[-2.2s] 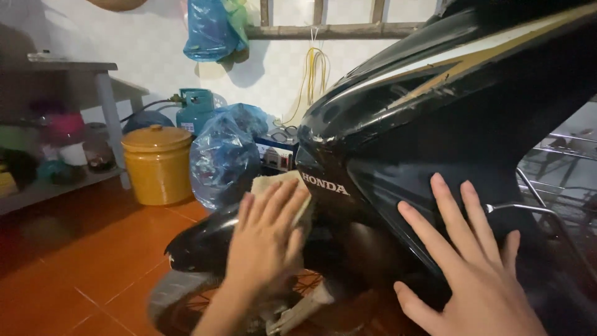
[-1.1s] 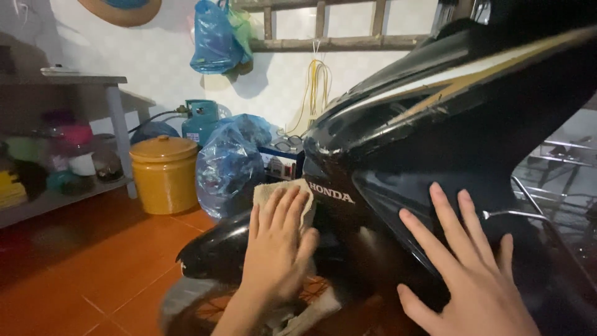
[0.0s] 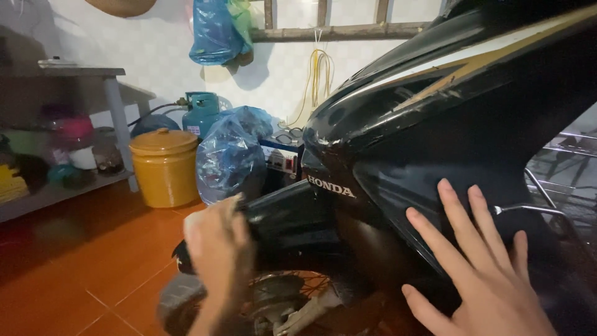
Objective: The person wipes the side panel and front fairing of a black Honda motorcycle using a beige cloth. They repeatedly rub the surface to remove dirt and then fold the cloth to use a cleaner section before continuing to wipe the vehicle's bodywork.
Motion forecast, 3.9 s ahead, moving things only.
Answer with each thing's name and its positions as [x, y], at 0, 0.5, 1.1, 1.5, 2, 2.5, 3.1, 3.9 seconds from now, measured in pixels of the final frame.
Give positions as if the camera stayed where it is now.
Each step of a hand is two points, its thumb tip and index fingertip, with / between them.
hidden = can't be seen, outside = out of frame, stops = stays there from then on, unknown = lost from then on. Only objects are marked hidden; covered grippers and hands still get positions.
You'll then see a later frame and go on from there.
beige cloth: [213, 219] [223, 212] [247, 202] [193, 222] [201, 216] [195, 226] [247, 194] [243, 193]
left hand: [238, 214]/[242, 201] [234, 214]/[230, 205] [255, 212]/[262, 195] [202, 221]/[208, 224] [214, 220]/[220, 225] [217, 239]/[212, 206] [251, 198]/[264, 192] [246, 198]/[254, 209]
right hand: [404, 293]/[406, 209] [404, 295]/[407, 210] [401, 294]/[402, 210] [414, 303]/[409, 218] [415, 299]/[411, 216] [421, 298]/[419, 218] [416, 296]/[412, 216] [412, 296]/[410, 219]

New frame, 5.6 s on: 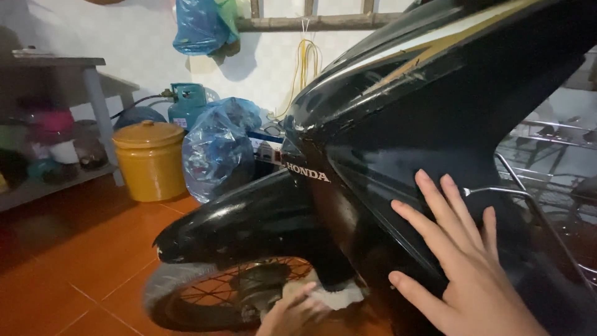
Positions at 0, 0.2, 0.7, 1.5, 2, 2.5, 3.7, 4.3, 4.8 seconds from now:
beige cloth: [326, 298] [327, 303] [342, 297] [248, 211] [248, 216] [239, 232] [238, 194] [269, 186] [236, 194]
left hand: [302, 327]/[329, 309] outside/[330, 321] [337, 314]/[363, 291] [251, 219]/[237, 189] [238, 204]/[211, 181] [237, 215]/[216, 186] [288, 193]/[284, 166] [272, 198]/[270, 170] [278, 181]/[279, 166]

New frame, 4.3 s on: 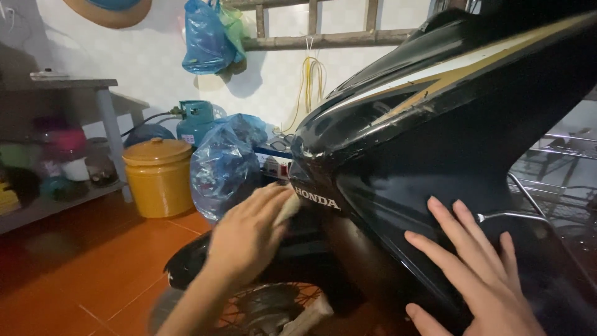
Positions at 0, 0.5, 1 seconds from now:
beige cloth: [280, 207] [248, 216] [242, 225]
left hand: [283, 220]/[281, 191] [289, 203]/[290, 186] [279, 207]/[265, 191]

